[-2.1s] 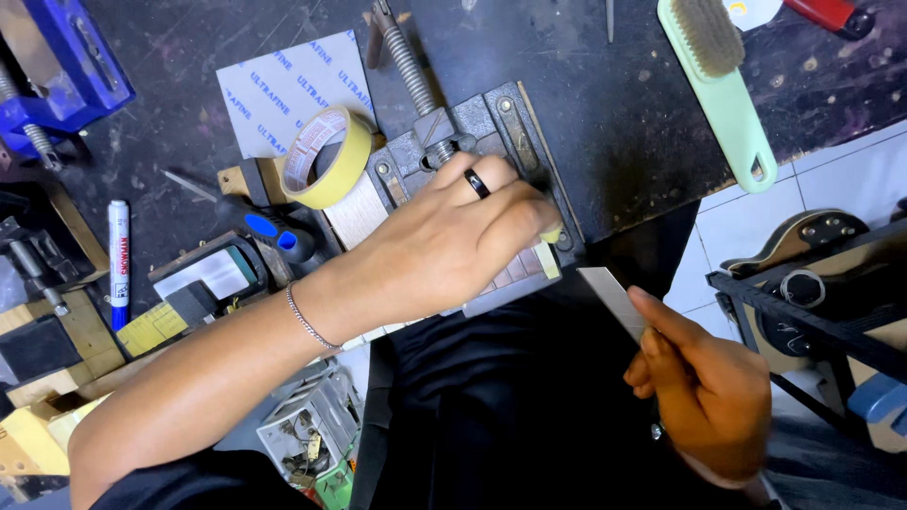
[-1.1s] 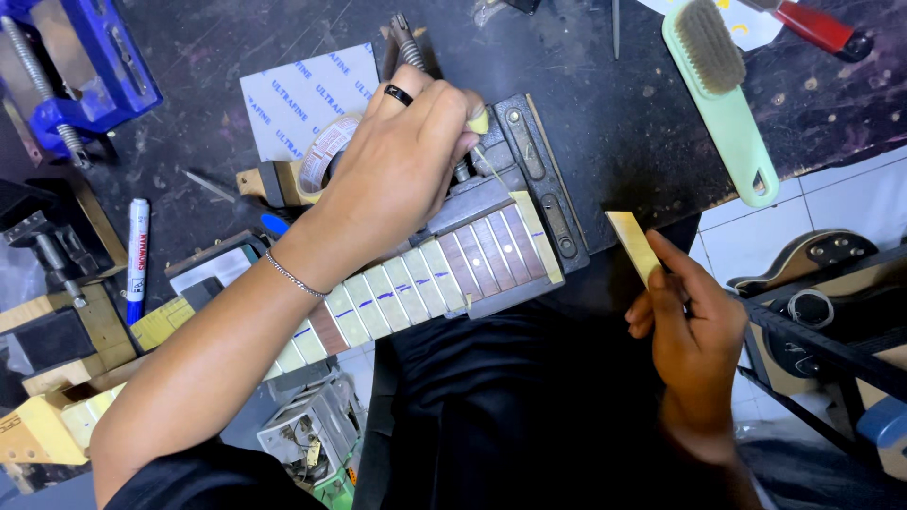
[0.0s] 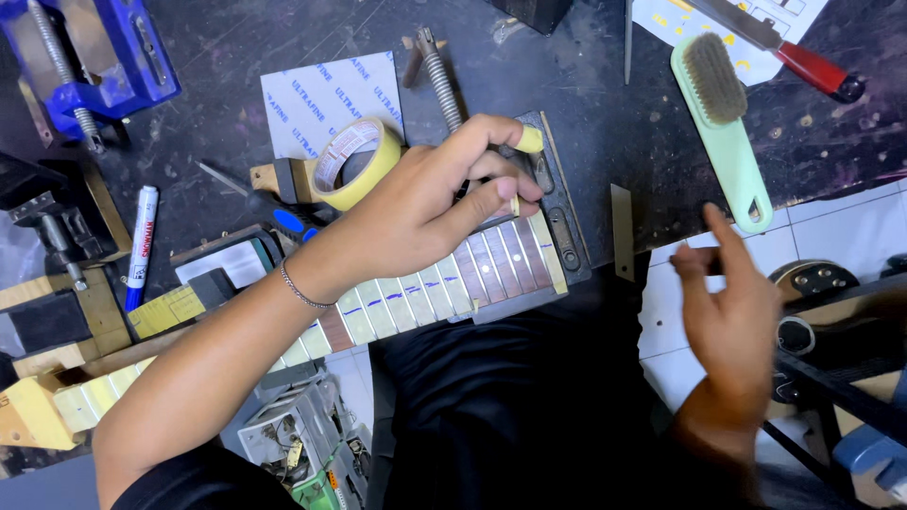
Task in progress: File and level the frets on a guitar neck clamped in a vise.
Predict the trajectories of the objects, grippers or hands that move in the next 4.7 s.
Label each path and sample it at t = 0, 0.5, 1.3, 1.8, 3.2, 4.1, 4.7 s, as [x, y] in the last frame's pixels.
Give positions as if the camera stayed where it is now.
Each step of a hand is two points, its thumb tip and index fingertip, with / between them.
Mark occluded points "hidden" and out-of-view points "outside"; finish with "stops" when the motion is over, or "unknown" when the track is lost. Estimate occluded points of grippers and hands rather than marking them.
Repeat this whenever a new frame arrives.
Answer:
thin masking tape sliver: [514, 205] [485, 161] hidden hidden hidden hidden hidden
left hand: [515, 187]/[522, 155] [481, 146]/[496, 130] [441, 117]/[462, 100] [411, 100]/[431, 76] [557, 148]/[570, 104] [533, 180]/[558, 151] [531, 199]/[547, 142]
right hand: [688, 255]/[721, 207] [569, 233]/[557, 181] [555, 247]/[531, 204] [556, 287]/[545, 193] [473, 289]/[476, 269] [535, 206]/[575, 153] [607, 153]/[602, 168]

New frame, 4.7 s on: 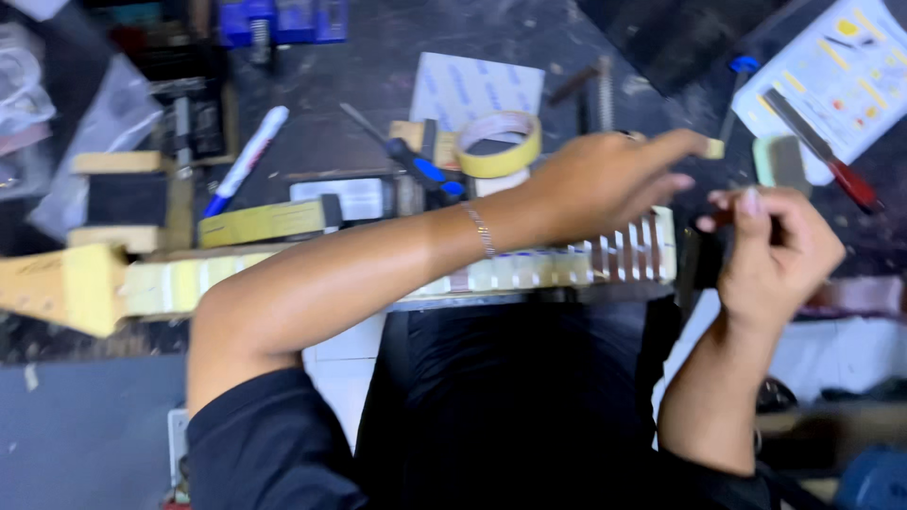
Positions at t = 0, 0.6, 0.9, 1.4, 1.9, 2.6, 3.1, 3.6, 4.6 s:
left hand: [689, 204]/[715, 163] [664, 199]/[695, 174] [659, 193]/[684, 178] [654, 200]/[677, 179] [645, 188]/[660, 174] [645, 169]/[643, 175] [583, 195]/[617, 195] [583, 203]/[617, 212] [592, 210]/[625, 210]
right hand: [743, 190]/[727, 204] [683, 234]/[676, 216] [671, 216]/[658, 213] [668, 223]/[662, 208] [665, 230]/[666, 215] [641, 267]/[663, 220] [633, 257]/[649, 216] [631, 296]/[639, 281] [613, 295]/[617, 283]

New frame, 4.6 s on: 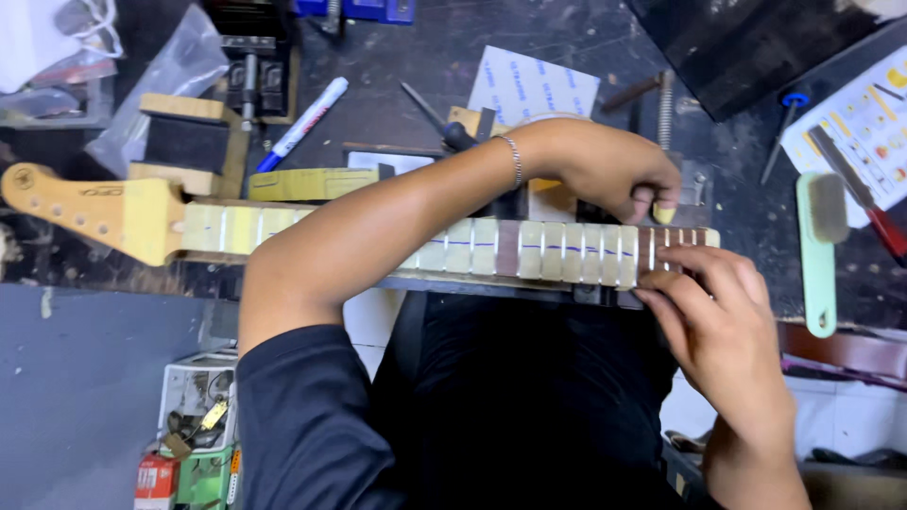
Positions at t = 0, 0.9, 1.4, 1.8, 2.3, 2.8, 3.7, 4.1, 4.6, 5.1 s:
left hand: [630, 212]/[662, 216] [626, 199]/[655, 214] [629, 217]/[656, 214] [637, 215]/[655, 214] [641, 223]/[667, 213] [636, 227]/[670, 209] [634, 229]/[667, 212] [640, 231]/[678, 200] [622, 221]/[661, 208] [625, 221]/[659, 208]
right hand: [643, 293]/[649, 282] [675, 290]/[681, 295] [786, 266]/[794, 270] [752, 253]/[762, 255] [736, 260]/[746, 261] [762, 261]/[777, 242] [726, 261]/[725, 252] [653, 242]/[662, 216] [638, 232]/[647, 214] [636, 228]/[646, 221]

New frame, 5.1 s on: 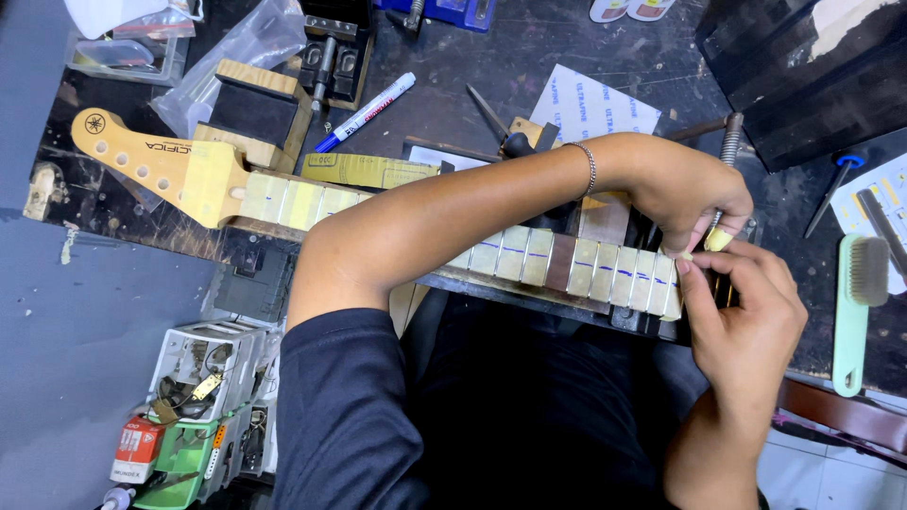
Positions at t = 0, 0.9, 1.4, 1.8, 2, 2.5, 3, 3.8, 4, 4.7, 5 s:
masking tape strip with blue mark: [675, 289] [678, 290] [680, 289] [681, 289] [684, 290] [687, 299] [712, 313] [759, 340] [757, 337] [780, 315] [783, 313]
left hand: [673, 253]/[709, 245] [669, 253]/[703, 247] [665, 258]/[705, 250] [666, 263]/[708, 245] [672, 271]/[706, 246] [680, 279]/[711, 248] [683, 289]/[712, 245] [789, 332]/[815, 306] [789, 334]/[818, 308] [799, 290]/[847, 269] [809, 281]/[845, 273]
right hand: [688, 261]/[698, 257] [693, 265]/[698, 268] [703, 266]/[702, 273] [710, 269]/[704, 278] [712, 274]/[712, 282] [721, 290]/[722, 293] [696, 359]/[694, 362] [740, 332]/[791, 324] [742, 332]/[789, 322] [763, 327]/[805, 325] [766, 328]/[805, 326]

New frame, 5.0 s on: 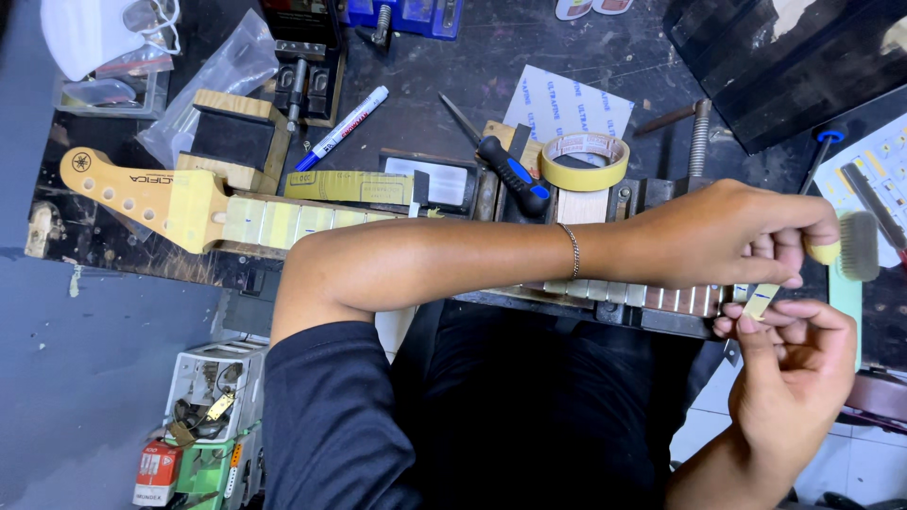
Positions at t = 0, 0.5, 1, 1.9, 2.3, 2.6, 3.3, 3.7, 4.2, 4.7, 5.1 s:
masking tape strip with blue mark: [761, 299] [739, 300] [737, 301] [730, 296] stops
left hand: [783, 265]/[815, 255] [784, 281]/[802, 255] [781, 271]/[790, 252] [738, 263]/[750, 246] [746, 259]/[754, 242] [745, 260]/[758, 243] [740, 258]/[751, 242] [741, 256]/[743, 236] [739, 255]/[744, 236] stops
right hand: [750, 314]/[788, 310] [755, 342]/[754, 327] [731, 338]/[732, 330] [722, 338]/[716, 330] [716, 340]/[716, 333] [715, 337]/[717, 330] [721, 332]/[742, 342] stops

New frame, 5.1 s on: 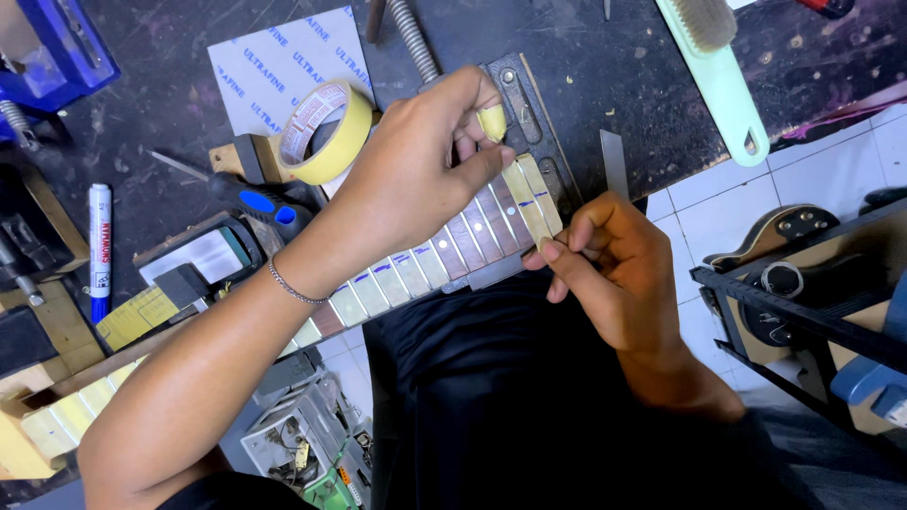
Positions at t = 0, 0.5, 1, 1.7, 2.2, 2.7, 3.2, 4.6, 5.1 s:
left hand: [506, 152]/[487, 133] [486, 159]/[481, 129] [506, 161]/[477, 110] [512, 156]/[486, 121] [511, 155]/[482, 134] [506, 150]/[474, 134] [505, 156]/[475, 130] [503, 183]/[506, 121] [518, 218]/[518, 125]

